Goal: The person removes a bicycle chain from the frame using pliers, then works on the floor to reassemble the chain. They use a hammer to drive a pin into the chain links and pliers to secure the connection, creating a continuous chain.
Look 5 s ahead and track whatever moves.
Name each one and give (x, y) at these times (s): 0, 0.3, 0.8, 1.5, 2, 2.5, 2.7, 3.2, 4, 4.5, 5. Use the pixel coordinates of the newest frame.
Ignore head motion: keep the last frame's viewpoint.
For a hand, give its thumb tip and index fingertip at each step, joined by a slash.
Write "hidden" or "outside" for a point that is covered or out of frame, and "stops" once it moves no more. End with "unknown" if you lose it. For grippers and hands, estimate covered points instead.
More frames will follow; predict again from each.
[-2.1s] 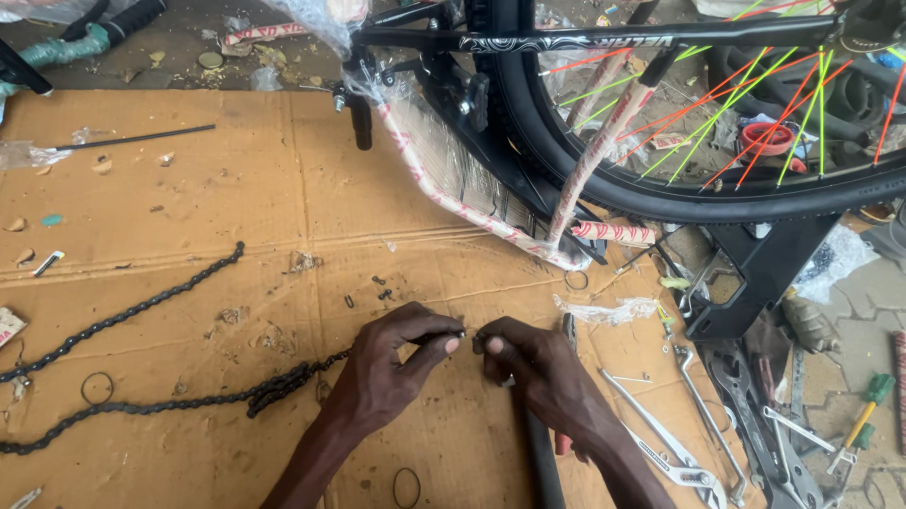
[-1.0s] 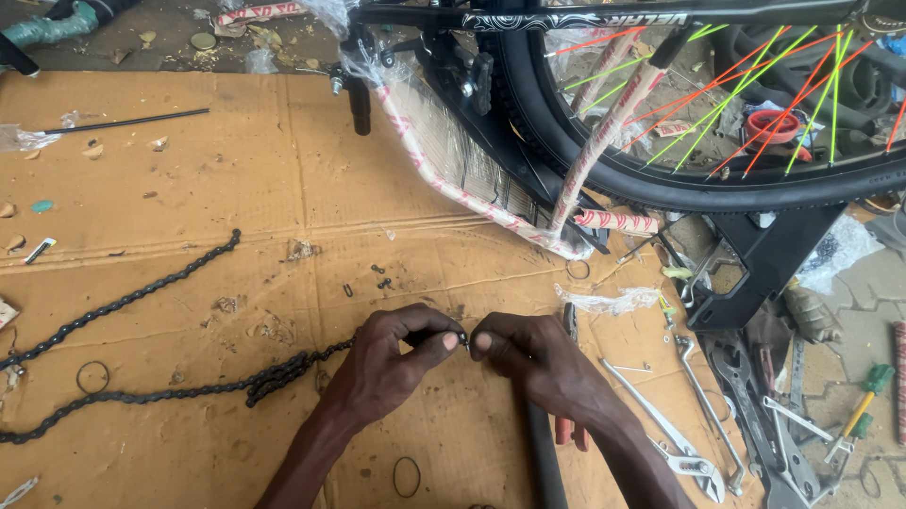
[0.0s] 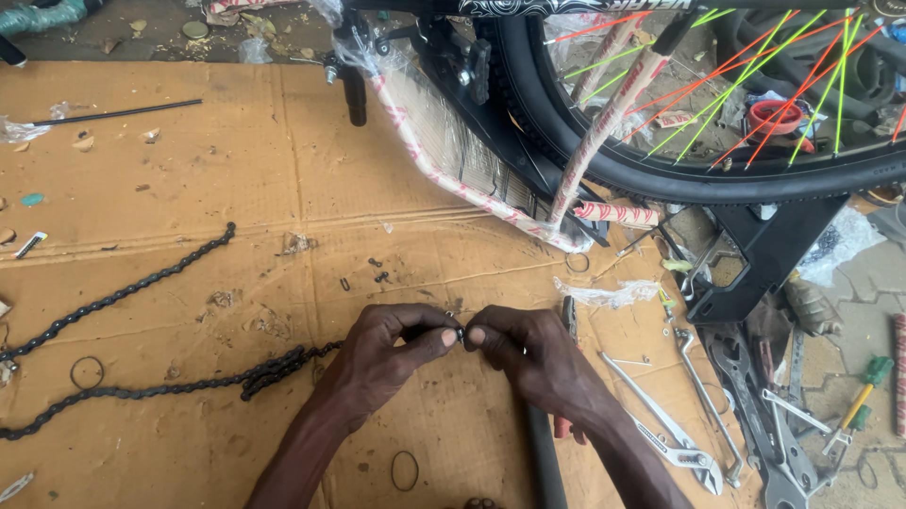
hammer with black handle: (541, 438) (541, 438) (541, 438) (541, 438) (541, 438) (541, 438) (541, 438) (529, 374) (457, 326) stops
left hand: (454, 339)/(460, 339) (449, 344)/(455, 338) (445, 346)/(448, 356) (413, 365)/(430, 365) (415, 364)/(430, 357) (415, 301)/(423, 298) (416, 286)/(423, 277) (411, 286)/(425, 269) (405, 260)/(405, 249) (416, 268)/(407, 263) (417, 266)/(409, 262)
right hand: (476, 332)/(479, 347) (473, 340)/(469, 330) (484, 355)/(464, 339) (496, 355)/(460, 339) (484, 348)/(455, 348) (483, 287)/(460, 275) (481, 277)/(469, 251) (517, 403)/(528, 355) (466, 298)/(479, 270) (483, 245)/(474, 236) (475, 259)/(478, 235)

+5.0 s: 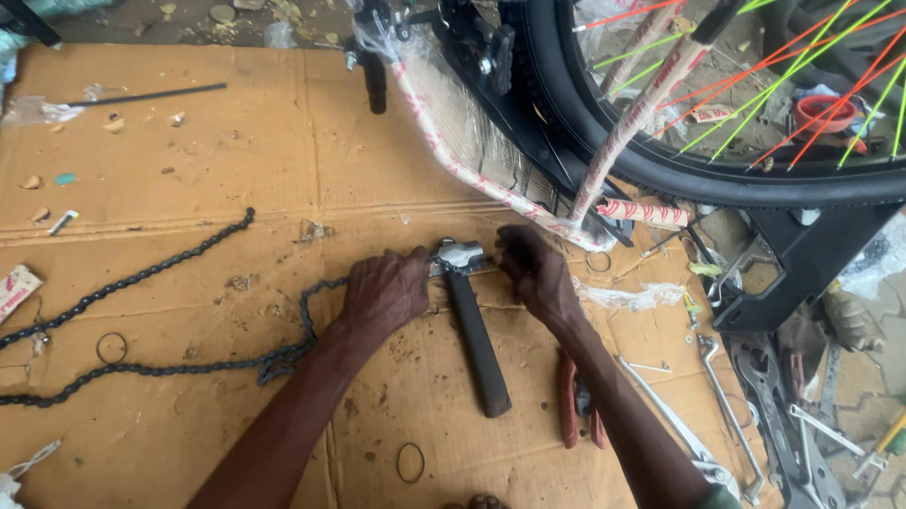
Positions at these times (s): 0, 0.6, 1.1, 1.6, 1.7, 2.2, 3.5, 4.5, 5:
red-handled pliers: (572, 379) (572, 379) (572, 379) (575, 353) (568, 337) (542, 253) (528, 259) (515, 320) (515, 320)
left hand: (432, 259)/(423, 254) (442, 258)/(427, 260) (446, 257)/(437, 257) (446, 257)/(435, 262) (447, 256)/(436, 258) (447, 252)/(438, 243) (444, 258)/(440, 246) (451, 278)/(441, 265) (446, 262)/(445, 264)
right hand: (491, 254)/(496, 229) (483, 223)/(481, 210) (492, 231)/(497, 202) (563, 357)/(573, 344) (568, 343)/(557, 336) (518, 297)/(523, 256) (526, 283)/(526, 272) (500, 256)/(482, 245) (497, 285)/(479, 261)

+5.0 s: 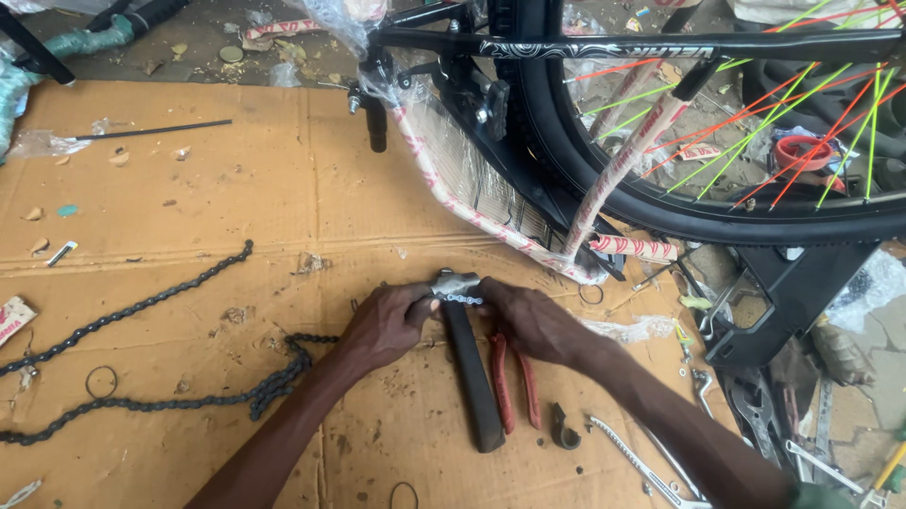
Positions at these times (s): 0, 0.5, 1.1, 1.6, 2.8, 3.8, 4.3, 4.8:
bicycle chain: (269, 389) (261, 391) (269, 389) (241, 402) (257, 400) (256, 403) (260, 402) (263, 404)
red-handled pliers: (508, 358) (508, 358) (508, 358) (508, 358) (506, 344) (496, 294) (503, 303) (556, 337)
left hand: (441, 297)/(440, 299) (420, 313)/(426, 304) (429, 320)/(423, 318) (418, 292)/(420, 284) (416, 292)/(417, 282) (415, 295)/(424, 281) (418, 295)/(423, 282) (416, 294)/(416, 284)
right hand: (492, 320)/(474, 296) (496, 316)/(463, 290) (489, 319)/(463, 293) (496, 289)/(472, 266) (498, 354)/(530, 326) (509, 327)/(513, 295) (513, 332)/(518, 307) (542, 357)/(567, 322)

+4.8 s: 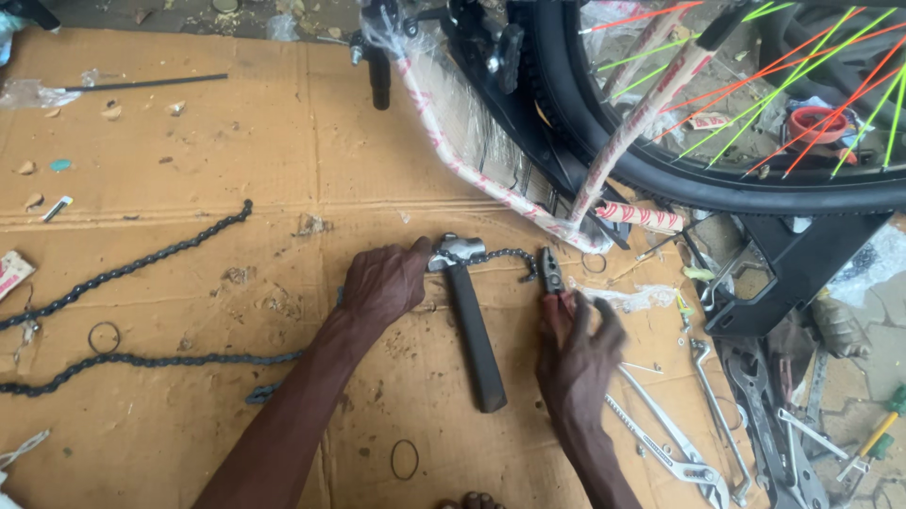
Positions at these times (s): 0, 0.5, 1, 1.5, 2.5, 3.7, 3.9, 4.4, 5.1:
bicycle chain: (266, 361) (270, 362) (274, 364) (270, 364) (222, 360) (276, 362) stops
hammer with black handle: (471, 322) (471, 322) (471, 322) (471, 322) (466, 301) (486, 315) stops
red-handled pliers: (556, 303) (578, 303) stops
left hand: (418, 257)/(418, 248) (430, 255)/(430, 239) (427, 261)/(432, 244) (427, 255)/(431, 243) (423, 202)/(427, 204) (449, 234)/(442, 232) (456, 240)/(449, 228) (448, 246)/(455, 222) (435, 252)/(442, 240)
right hand: (542, 322)/(569, 288) (475, 247)/(467, 232) (642, 317)/(647, 310) (604, 359)/(605, 352) (459, 341)/(486, 301) (458, 313)/(458, 289) (450, 328)/(448, 307) (494, 280)/(493, 261) (497, 243)/(482, 230)

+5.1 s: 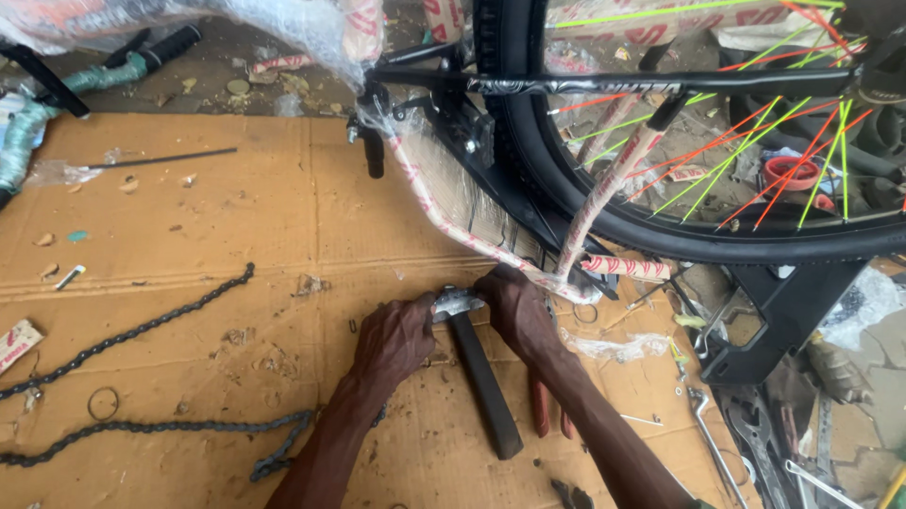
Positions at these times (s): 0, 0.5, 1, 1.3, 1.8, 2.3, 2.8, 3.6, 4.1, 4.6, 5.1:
red-handled pliers: (544, 392) (544, 392) (544, 392) (544, 392) (544, 392) (544, 392) (544, 392) (508, 347) (470, 330) (551, 373) (542, 413)
small metal nut: hidden hidden (486, 292) (472, 295) (448, 300) (448, 302) (449, 296) (449, 296) hidden hidden hidden
left hand: (428, 311)/(434, 299) (438, 310)/(441, 301) (443, 304)/(443, 293) (441, 304)/(442, 292) (441, 305)/(442, 296) (447, 309)/(442, 275) (444, 310)/(449, 293) (445, 319)/(443, 300) (440, 315)/(444, 302) stops
right hand: (489, 299)/(475, 286) (497, 291)/(483, 270) (496, 296)/(490, 277) (478, 291)/(475, 276) (460, 299)/(454, 265) (460, 301)/(452, 258) (505, 311)/(512, 279) (515, 385)/(535, 327) (506, 361)/(512, 311) (547, 418)/(571, 364) (461, 409)/(447, 391)

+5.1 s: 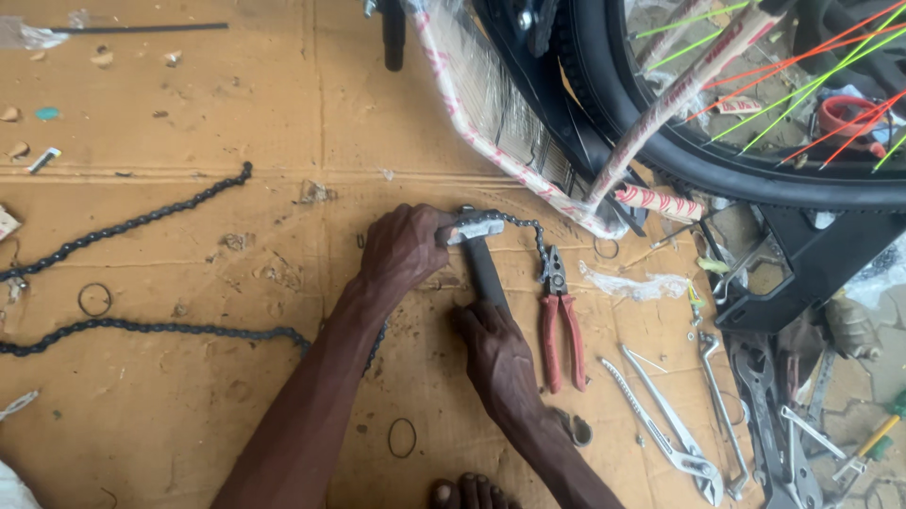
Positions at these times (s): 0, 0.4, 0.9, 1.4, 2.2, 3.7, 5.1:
red-handled pliers: (559, 308) (559, 308) (559, 308) (559, 308) (557, 309) (564, 302) (567, 345)
right hand: (468, 333)/(455, 314) (492, 294)/(494, 279) (481, 217)/(482, 179) (474, 219)/(472, 181) (537, 288)/(579, 260) (547, 327)/(580, 293) (490, 224)/(487, 208)

